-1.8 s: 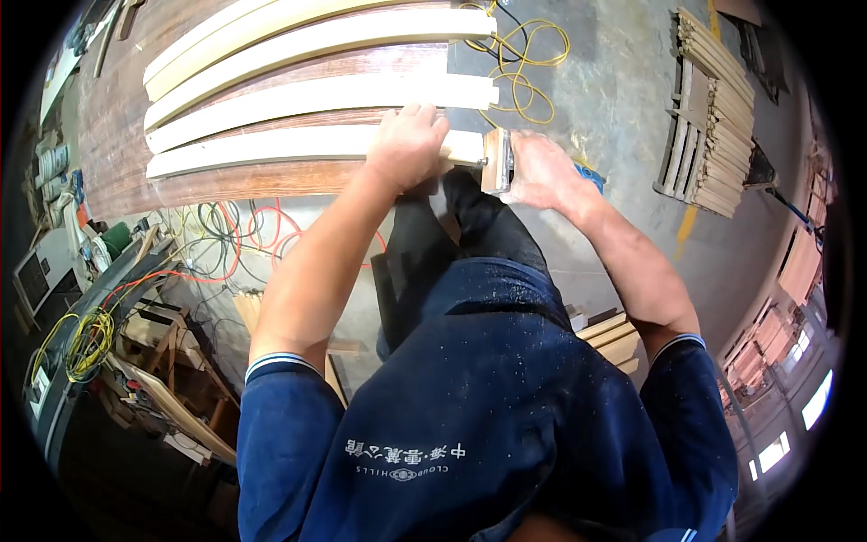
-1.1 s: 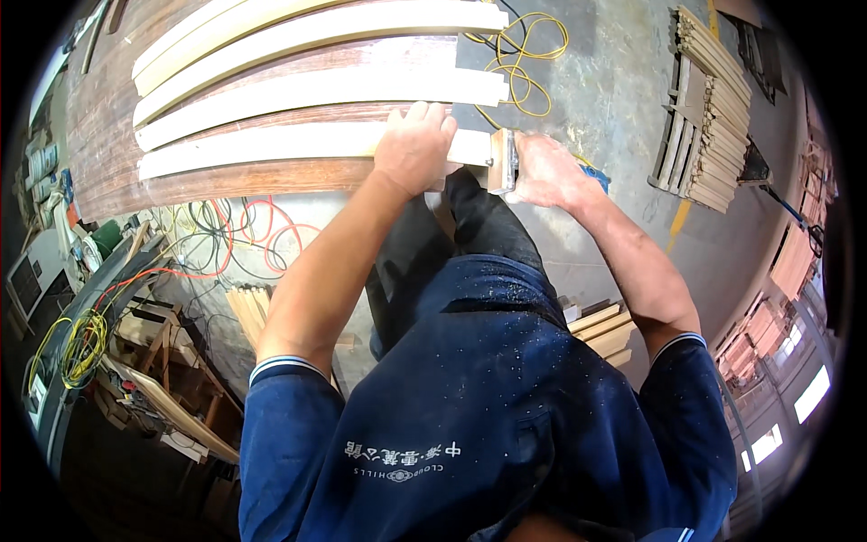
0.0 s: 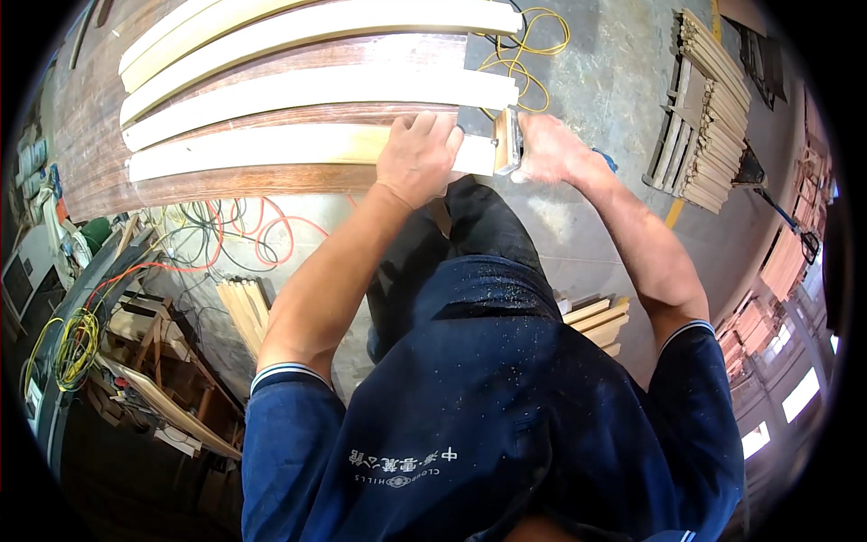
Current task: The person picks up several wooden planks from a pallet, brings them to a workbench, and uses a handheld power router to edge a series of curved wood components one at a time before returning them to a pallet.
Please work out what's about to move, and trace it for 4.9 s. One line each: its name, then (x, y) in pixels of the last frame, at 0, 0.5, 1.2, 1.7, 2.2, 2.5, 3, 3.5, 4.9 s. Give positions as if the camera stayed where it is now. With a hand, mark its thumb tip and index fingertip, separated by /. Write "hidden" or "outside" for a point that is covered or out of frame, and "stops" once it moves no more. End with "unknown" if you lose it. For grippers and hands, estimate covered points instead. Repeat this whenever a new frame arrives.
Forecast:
blue handheld power router: (531, 146) (530, 139) (599, 143) (596, 26) outside outside outside stops
curved pale wooden plank: (309, 145) (307, 144) (289, 144) (289, 144) (273, 145) (274, 155) (261, 145) hidden hidden
bundle of curved wooden planks: (312, 60) (312, 60) (312, 60) (312, 60) (312, 60) (312, 60) (279, 77) (362, 134) (664, 118)
left hand: (454, 154)/(451, 142) (454, 165)/(451, 133) (560, 225)/(563, 140) (573, 115)/(547, 46) (389, 133)/(315, 164) (384, 130)/(319, 179) (376, 113)/(308, 156) (373, 229)/(357, 209) (676, 169)/(662, 160)
right hand: (518, 173)/(522, 137) (525, 166)/(522, 136) (613, 79)/(611, 70) outside outside outside (345, 35)/outside (452, 181)/(472, 127) (667, 197)/(655, 184)

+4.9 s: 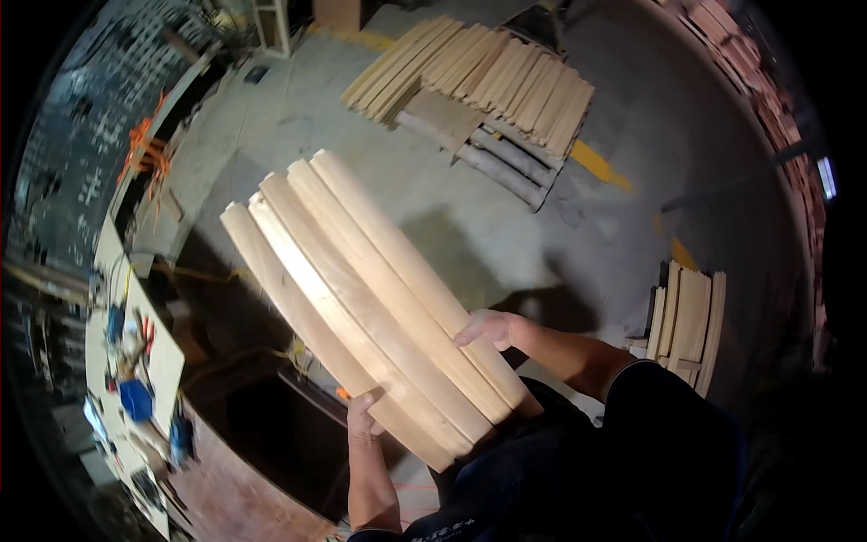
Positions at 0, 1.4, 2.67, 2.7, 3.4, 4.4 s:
bundle of curved wooden planks: (373, 305) (523, 93) (535, 99) (536, 101) (541, 109) (551, 104)
left hand: (370, 392)/(385, 369) (486, 83)/(496, 93) (524, 91)/(521, 91) (523, 93)/(520, 92) (523, 93)/(521, 92) (550, 106)/(544, 96)
right hand: (451, 341)/(442, 341) (546, 108)/(532, 115) (549, 103)/(548, 109) (550, 106)/(550, 111) (563, 118)/(565, 125) (553, 115)/(556, 119)

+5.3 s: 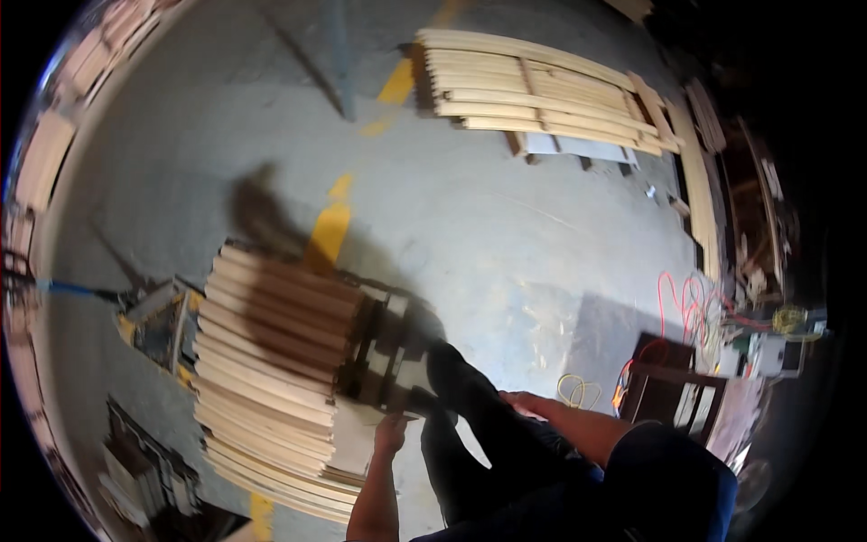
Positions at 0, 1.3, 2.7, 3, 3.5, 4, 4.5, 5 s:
curved tan wooden plank: hidden hidden (596, 73) (596, 73) (599, 79) (641, 92) (651, 92) hidden
bundle of curved wooden planks: (653, 111) (653, 111) (653, 111) (653, 111) (653, 111) (653, 111) (643, 108) (638, 126)
left hand: (408, 421)/(402, 418) (627, 205)/(615, 200) (667, 175)/(642, 176) (672, 171)/(652, 175) (672, 167)/(654, 172) (663, 166)/(647, 162) (648, 119)/(638, 117) (644, 107)/(639, 110)
right hand: (493, 395)/(495, 402) (663, 283)/(656, 287) (641, 128)/(634, 123) (605, 105)/(595, 90) (604, 107)/(601, 104) (661, 125)/(653, 123) (659, 132)/(660, 133) (652, 126)/(646, 129)

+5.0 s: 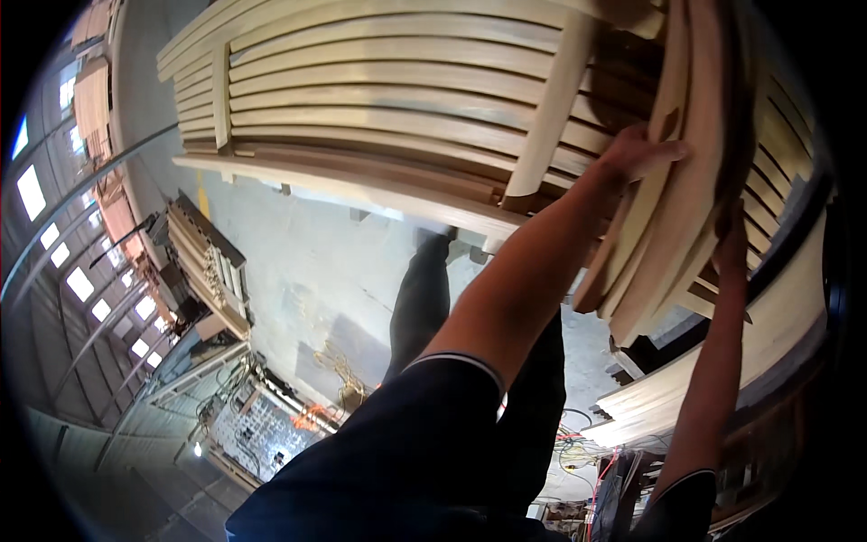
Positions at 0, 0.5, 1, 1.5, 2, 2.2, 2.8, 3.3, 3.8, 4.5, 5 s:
blue handheld power router: hidden hidden hidden hidden hidden (351, 482) (351, 482) (351, 482) (351, 482) (352, 477) (316, 479)
bundle of curved wooden planks: (677, 169) (666, 206) (675, 283) (544, 512) (469, 530) (450, 536) (387, 513) (377, 489) (382, 489) (377, 489) (368, 483)
left hand: (687, 153)/(682, 142) (655, 222)/(659, 175) (642, 358)/(674, 275) (443, 523)/(489, 503) (426, 509)/(452, 496) (422, 526)/(443, 510) (387, 512)/(395, 501) (381, 491)/(380, 480) (378, 487)/(378, 480) (371, 487)/(374, 478) (381, 482)/(383, 477)
right hand: (735, 203)/(720, 190) (709, 244)/(707, 232) (705, 329)/(717, 302) (517, 524)/(556, 501) outside/(456, 530) (415, 541)/(440, 527) (368, 511)/(379, 504) (367, 489)/(374, 481) (377, 490)/(376, 481) (358, 479)/(361, 482) (320, 481)/(314, 480)

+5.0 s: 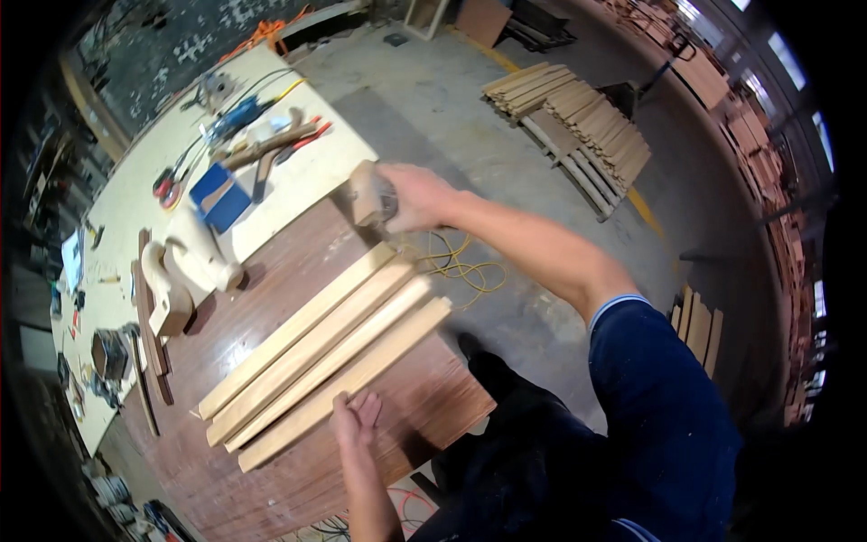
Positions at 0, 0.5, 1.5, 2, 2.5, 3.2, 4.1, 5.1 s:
blue handheld power router: (383, 198) (537, 278) (551, 343) (532, 306) (493, 296) (492, 304) (499, 298) (487, 288)
left hand: (341, 393)/(351, 392) (557, 341)/(515, 302) (546, 410)/(527, 358) (399, 362)/(371, 342) (424, 353)/(424, 332) (424, 348)/(425, 329) (433, 350)/(426, 331) (440, 352)/(426, 332)
right hand: (388, 222)/(374, 178) (537, 235)/(514, 222) (563, 307)/(542, 280) (511, 314)/(502, 283) (495, 316)/(485, 298) (495, 323)/(480, 301) (494, 320)/(479, 303) (485, 311)/(467, 294)

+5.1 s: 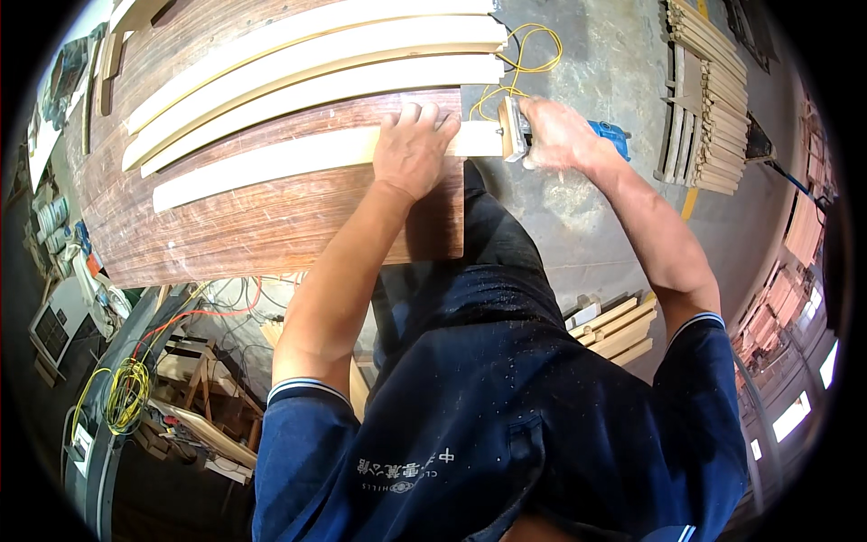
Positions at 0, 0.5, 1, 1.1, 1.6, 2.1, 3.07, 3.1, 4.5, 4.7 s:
blue handheld power router: (555, 134) (552, 122) (559, 143) (557, 149) (552, 165) (561, 174) (552, 144) (551, 143) (547, 116) (546, 109)
curved pale wooden plank: (325, 149) (327, 148) (333, 151) (334, 150) (332, 150) (334, 164) (326, 176) stops
curved pale wooden plank: (316, 92) (316, 92) (316, 92) (316, 92) (316, 92) (316, 92) (324, 122) stops
left hand: (450, 154)/(452, 122) (444, 157)/(453, 119) (439, 155)/(450, 117) (441, 156)/(449, 117) (440, 156)/(445, 114) (442, 164)/(451, 131) (435, 140)/(408, 100) (435, 141)/(409, 100) (443, 142)/(426, 111) (443, 145)/(426, 107)
right hand: (534, 155)/(530, 120) (531, 140)/(526, 111) (546, 165)/(548, 132) (546, 174)/(550, 142) (543, 189)/(548, 156) (549, 201)/(555, 164) (540, 164)/(541, 133) (538, 162)/(539, 132) (534, 136)/(531, 107) (533, 132)/(531, 102)

